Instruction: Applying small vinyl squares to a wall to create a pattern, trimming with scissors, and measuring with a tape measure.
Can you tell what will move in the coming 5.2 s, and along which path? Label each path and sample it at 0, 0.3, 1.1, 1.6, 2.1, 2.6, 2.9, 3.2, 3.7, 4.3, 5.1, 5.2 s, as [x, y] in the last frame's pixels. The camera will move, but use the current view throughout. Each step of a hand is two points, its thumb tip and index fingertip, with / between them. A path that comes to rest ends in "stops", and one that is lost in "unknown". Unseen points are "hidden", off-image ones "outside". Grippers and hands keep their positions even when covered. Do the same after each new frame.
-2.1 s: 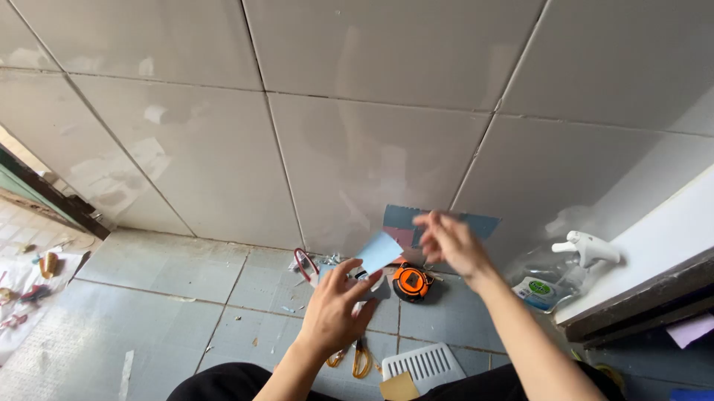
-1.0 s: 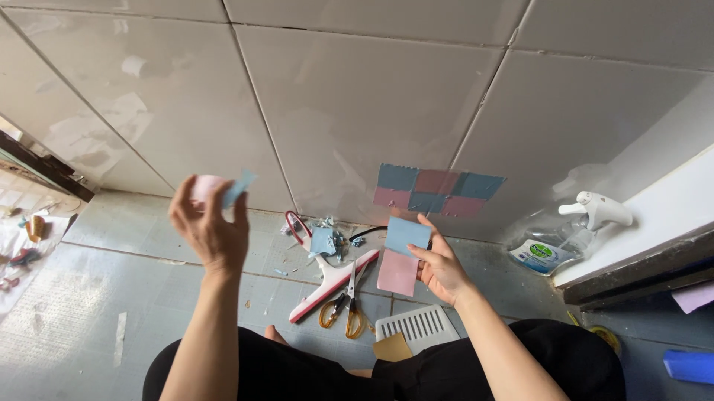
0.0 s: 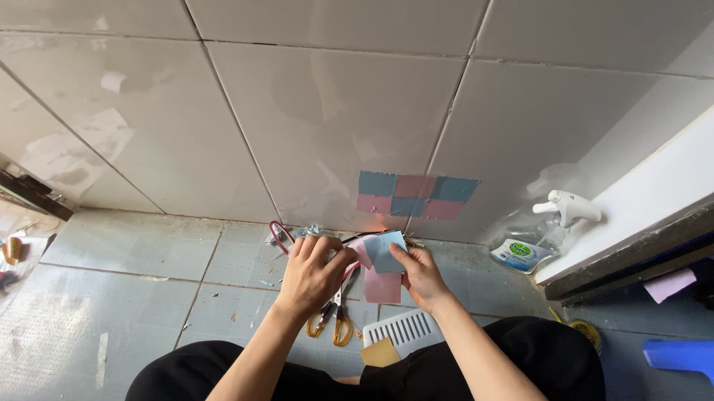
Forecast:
joined blue and pink vinyl squares: [385, 268] [387, 264] [393, 273] [387, 259] [390, 250] [385, 246] [421, 241] [459, 290] [395, 262] [378, 257] [439, 235] [428, 242]
pink vinyl square: [359, 252] [362, 251] [353, 288] [358, 292] [358, 276] [351, 275] [387, 269] [433, 308] [379, 284] [357, 291] [235, 159] [244, 166]
blue vinyl square: hidden hidden hidden [384, 286] [389, 281] [381, 282] [414, 278] [457, 337] [396, 301] [378, 286] [379, 279] [380, 277]
left hand: [355, 254]/[351, 257] [347, 255]/[347, 262] [353, 277]/[348, 272] [353, 279]/[350, 277] [342, 246]/[355, 258] [341, 253]/[345, 249] [292, 230]/[293, 219] [317, 229]/[327, 234] [346, 259]/[355, 247] [360, 283]/[358, 281] [307, 220]/[226, 176] [334, 236]/[236, 183]
right hand: [390, 245]/[390, 260] [392, 241]/[386, 251] [376, 271]/[370, 248] [383, 264]/[385, 276] [388, 260]/[398, 276] [376, 262]/[387, 275] [419, 260]/[428, 277] [470, 314]/[462, 324] [394, 282]/[392, 286] [373, 278]/[370, 278] [482, 218]/[448, 208] [468, 227]/[443, 219]

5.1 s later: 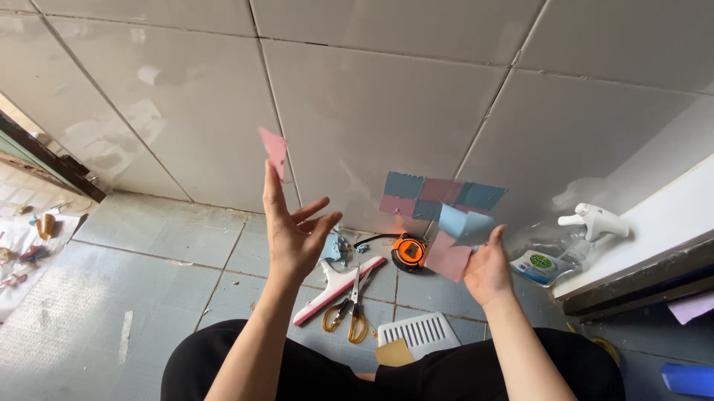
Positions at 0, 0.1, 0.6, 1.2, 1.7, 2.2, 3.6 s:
joined blue and pink vinyl squares: [459, 239] [447, 247] [423, 259] [456, 247] [459, 262] [449, 256] [431, 254]
pink vinyl square: [273, 150] [281, 157] [399, 201] [313, 180] [319, 181] [321, 186] [345, 186]
blue vinyl square: [400, 276] [401, 275] [404, 268] [364, 238] [366, 238] [361, 230] [379, 239]
left hand: [335, 214]/[263, 166] [360, 232]/[273, 173] [416, 267]/[377, 204] [362, 233]/[285, 186] [363, 231]/[291, 186] [346, 222]/[295, 189] [374, 237]/[321, 193]
right hand: [504, 225]/[470, 214] [489, 233]/[463, 225] [417, 276]/[417, 236] [461, 253]/[489, 222] [473, 255]/[482, 241] [468, 258]/[472, 249] [429, 270]/[440, 254]

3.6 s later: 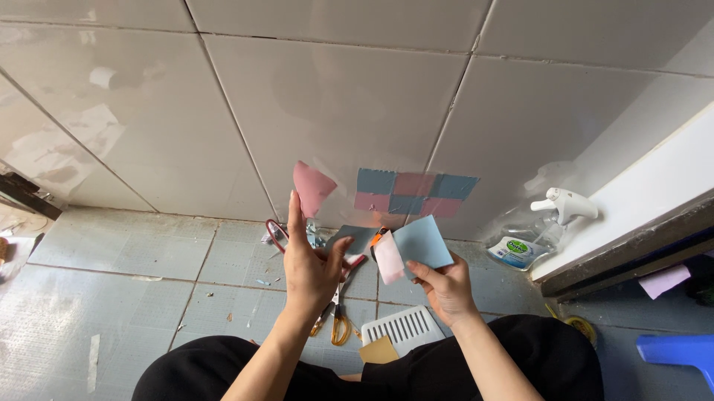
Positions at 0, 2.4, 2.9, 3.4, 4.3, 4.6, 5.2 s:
joined blue and pink vinyl squares: [409, 248] [408, 250] [412, 253] [410, 255] [418, 339] [427, 340] [431, 280]
pink vinyl square: [314, 187] hidden hidden outside [319, 238] [320, 241] [295, 236]
blue vinyl square: [353, 239] hidden hidden hidden [341, 287] [340, 289] hidden
white slotted plastic scraper: [403, 331] [403, 331] [403, 331] [403, 331] [385, 332] [393, 350] [384, 276]
yellow vinyl square: [378, 351] [378, 351] [378, 351] [378, 351] [377, 352] [373, 322] [364, 251]
right hand: [408, 265]/[418, 248] [419, 250]/[418, 237] [421, 250]/[421, 239] [420, 252]/[418, 240] [398, 334]/[394, 315] [403, 348]/[408, 336] [407, 249]/[411, 255]

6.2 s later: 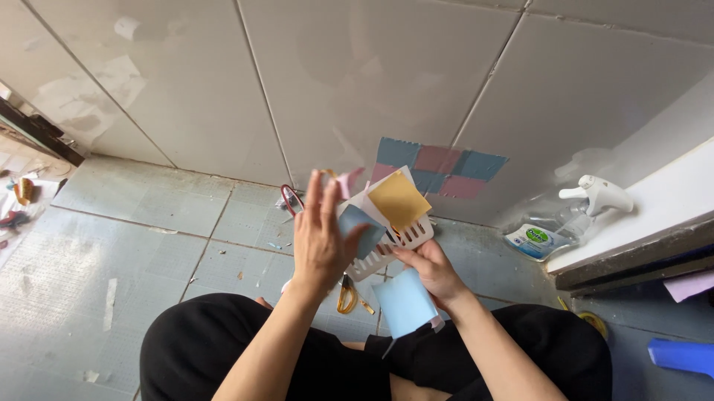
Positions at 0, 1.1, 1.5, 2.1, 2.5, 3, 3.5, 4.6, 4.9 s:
joined blue and pink vinyl squares: [407, 304] [409, 312] [410, 314] [412, 289] [411, 297] [410, 308] [415, 310] [392, 316] [397, 315]
pink vinyl square: [349, 182] [321, 190] [332, 192] [299, 181] [334, 213] [331, 199] [326, 209] [360, 236] [359, 230]
blue vinyl square: [361, 228] [366, 264] [365, 268] [387, 232] hidden hidden hidden hidden hidden
white slotted plastic scraper: [385, 226] [378, 241] [376, 248] [404, 223] [390, 253] [388, 236] [386, 241] [368, 258] [369, 250]
yellow vinyl square: [398, 199] [389, 218] [389, 221] [411, 206] hidden hidden hidden hidden hidden
left hand: [370, 222]/[331, 180] [345, 218]/[305, 181] [358, 228]/[319, 184] [322, 207]/[285, 178] [366, 242]/[325, 206] [365, 235]/[318, 192] [323, 206]/[319, 190] [369, 229]/[371, 221] [359, 217]/[321, 181]
right hand: [384, 246]/[380, 236] [379, 274]/[390, 234] [376, 278]/[382, 238] [398, 253]/[411, 237] [409, 255]/[398, 237] [429, 225]/[397, 241] [395, 255]/[394, 233] [375, 266]/[372, 247] [380, 264]/[378, 245]

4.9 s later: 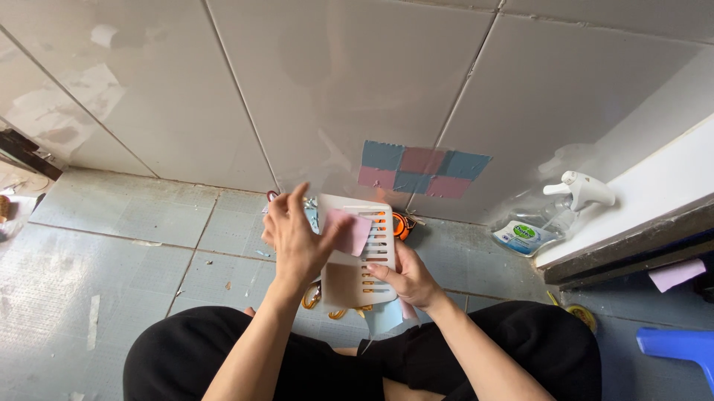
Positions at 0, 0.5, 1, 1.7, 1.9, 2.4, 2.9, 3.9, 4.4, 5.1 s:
joined blue and pink vinyl squares: [388, 317] [419, 302] [405, 298] [419, 303] [420, 300] [423, 293] [420, 277] [395, 258] [341, 263] [346, 227]
pink vinyl square: [347, 233] [370, 259] [365, 239] [368, 257] [362, 258] [378, 239] [425, 202] [455, 185] [386, 265] [371, 275]
white slotted plastic scraper: [357, 253] [372, 278] [362, 261] [374, 284] [367, 283] [377, 261] [399, 218] [438, 192] [392, 285] [380, 300]
left hand: [346, 220]/[306, 186] [374, 257]/[346, 245] [347, 225]/[339, 253] [366, 246]/[346, 251] [354, 232]/[343, 252] [368, 247]/[351, 258] [278, 196]/[279, 181] [369, 247]/[358, 259] [334, 261]/[324, 259] [355, 245]/[336, 232]
right hand: [369, 267]/[367, 248] [377, 250]/[401, 275] [363, 266]/[384, 230] [389, 240]/[400, 260] [356, 278]/[386, 240] [392, 235]/[406, 252] [437, 218]/[420, 224] [478, 206]/[451, 218] [393, 258]/[397, 251] [371, 253]/[384, 236]

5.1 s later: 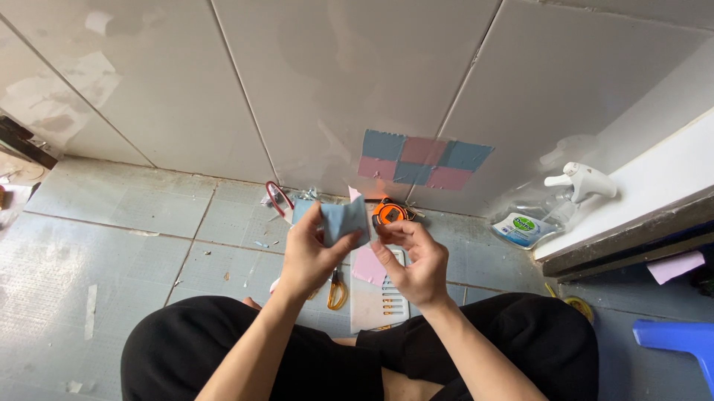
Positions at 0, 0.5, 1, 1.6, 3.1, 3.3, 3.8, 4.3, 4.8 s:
joined blue and pink vinyl squares: [347, 219] [361, 224] [382, 228] [403, 219] [417, 192] [424, 194] [409, 187] [407, 203] [409, 194]
left hand: [356, 238]/[336, 225] [371, 246]/[357, 230] [367, 235]/[353, 217] [333, 213]/[326, 195] [384, 241]/[384, 233] [384, 246]/[385, 235] [376, 242]/[374, 231] [393, 257]/[399, 242] [396, 270]/[399, 265]
right hand: [372, 245]/[385, 228] [378, 243]/[398, 223] [396, 233]/[394, 223] [423, 213]/[418, 212] [382, 244]/[411, 208] [384, 243]/[413, 207] [376, 255]/[406, 203] [378, 251]/[400, 210] [381, 270]/[407, 205]

